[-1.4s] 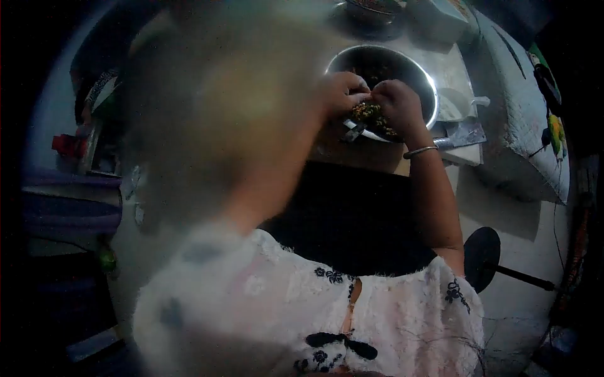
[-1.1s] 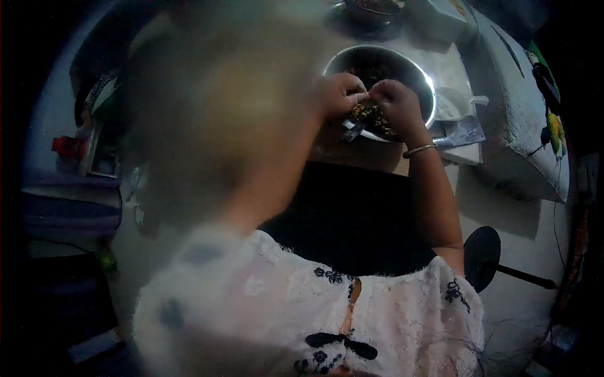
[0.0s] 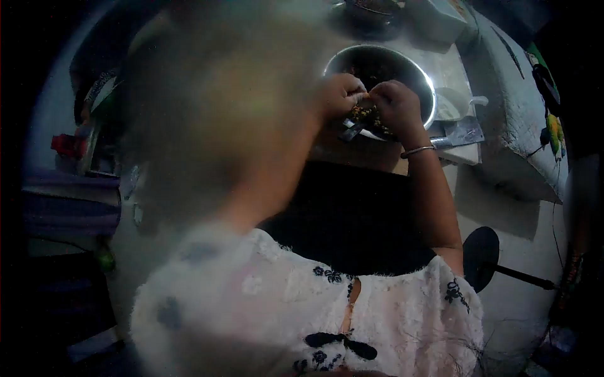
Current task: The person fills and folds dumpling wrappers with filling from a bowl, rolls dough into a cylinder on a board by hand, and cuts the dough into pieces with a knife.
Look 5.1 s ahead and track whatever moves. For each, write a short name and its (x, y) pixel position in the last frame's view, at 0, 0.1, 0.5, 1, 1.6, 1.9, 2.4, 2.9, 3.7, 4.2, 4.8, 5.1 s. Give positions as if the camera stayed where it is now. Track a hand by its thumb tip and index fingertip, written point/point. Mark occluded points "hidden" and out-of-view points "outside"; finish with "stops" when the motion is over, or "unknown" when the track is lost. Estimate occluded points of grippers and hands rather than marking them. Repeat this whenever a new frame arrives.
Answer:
right hand: (373, 94)/(374, 92) (374, 93)/(374, 89) (372, 92)/(374, 88) (371, 94)/(375, 90) (373, 90)/(376, 84) (375, 91)/(376, 86) (392, 88)/(391, 82) (413, 102)/(416, 91) (366, 99)/(370, 96) (374, 104)/(376, 91) stops

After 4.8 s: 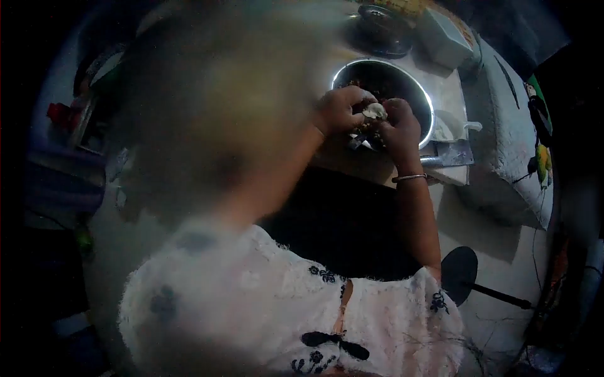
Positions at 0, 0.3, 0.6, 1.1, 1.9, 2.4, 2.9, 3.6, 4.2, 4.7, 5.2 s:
left hand: (372, 116)/(374, 100) (371, 115)/(373, 102) (368, 114)/(373, 101) (365, 113)/(375, 101) (365, 114)/(374, 104) (364, 116)/(375, 105) (366, 112)/(369, 101) (367, 112)/(374, 104) (371, 115)/(372, 108) (372, 114)/(371, 106) (372, 110)/(364, 108)

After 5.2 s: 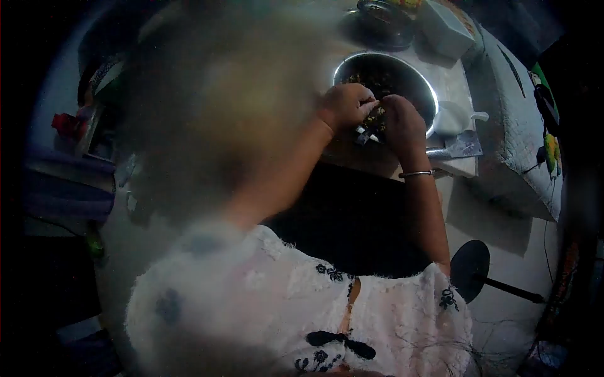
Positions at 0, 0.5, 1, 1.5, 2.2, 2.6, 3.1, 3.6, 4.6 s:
filled dumpling: (374, 104) (327, 73) hidden hidden hidden hidden hidden hidden hidden
steel bowl of filling: (385, 100) (385, 100) (385, 100) (385, 100) (385, 100) (393, 103) (427, 73) (449, 72) (447, 64)
left hand: (376, 104)/(369, 102) (328, 69)/(326, 67) (223, 88)/(221, 88) (214, 116)/(213, 119) (221, 124)/(219, 127) (215, 127)/(211, 127) (206, 141)/(207, 143) (205, 148)/(206, 152) (207, 146)/(197, 144)
right hand: (388, 106)/(388, 99) (389, 111)/(390, 104) (387, 114)/(389, 108) (397, 116)/(398, 108) (424, 135)/(424, 135) (417, 133)/(416, 135) (447, 103)/(443, 103) (461, 85)/(459, 87) (413, 109)/(410, 102)

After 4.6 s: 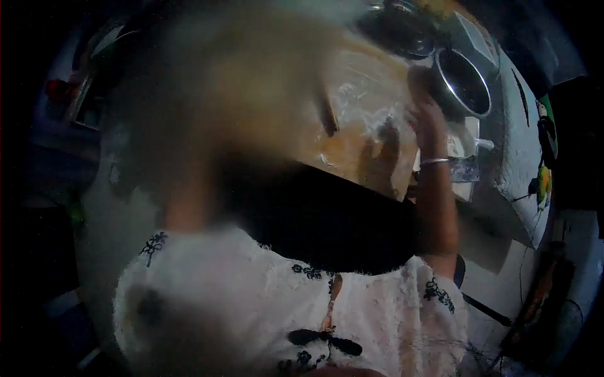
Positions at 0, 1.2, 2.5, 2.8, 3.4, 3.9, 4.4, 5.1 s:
wooden rolling pin: (322, 99) (392, 81) (385, 62) stops
log of dough: hidden hidden (337, 92) (330, 90) (344, 99) (330, 103) (321, 94) (328, 86)
left hand: (203, 98)/(194, 94) (250, 57)/(247, 46) (342, 85)/(345, 66) (340, 61)/(334, 43) (343, 95)/(337, 80) (336, 126)/(338, 104) (336, 114)/(339, 95) (326, 63)/(326, 55)
right hand: (423, 104)/(420, 97) (405, 116)/(412, 106) (344, 71)/(349, 59) (345, 62)/(348, 55) (354, 85)/(354, 75) (347, 108)/(350, 90) (329, 95)/(336, 80) (336, 62)/(342, 52)

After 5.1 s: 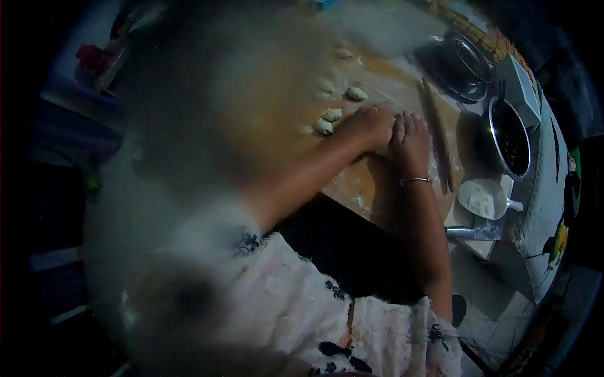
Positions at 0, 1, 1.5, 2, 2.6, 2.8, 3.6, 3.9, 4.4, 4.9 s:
log of dough: (385, 143) (377, 145) (380, 148) (380, 145) (392, 154) (386, 158) (388, 143) (386, 142) (393, 154) (406, 166)
left hand: (390, 123)/(391, 112) (313, 80)/(312, 66) (283, 58)/(281, 47) (316, 103)/(312, 94) (392, 152)/(400, 137) (385, 168)/(393, 154) (392, 124)/(390, 108) (393, 113)/(391, 101) (391, 163)/(400, 138) (387, 181)/(404, 165)
right hand: (398, 123)/(405, 113) (399, 126)/(405, 115) (401, 126)/(406, 115) (399, 125)/(406, 115) (396, 160)/(395, 150) (387, 181)/(388, 166) (398, 128)/(403, 115) (401, 116)/(405, 104) (400, 156)/(407, 141) (392, 188)/(411, 169)

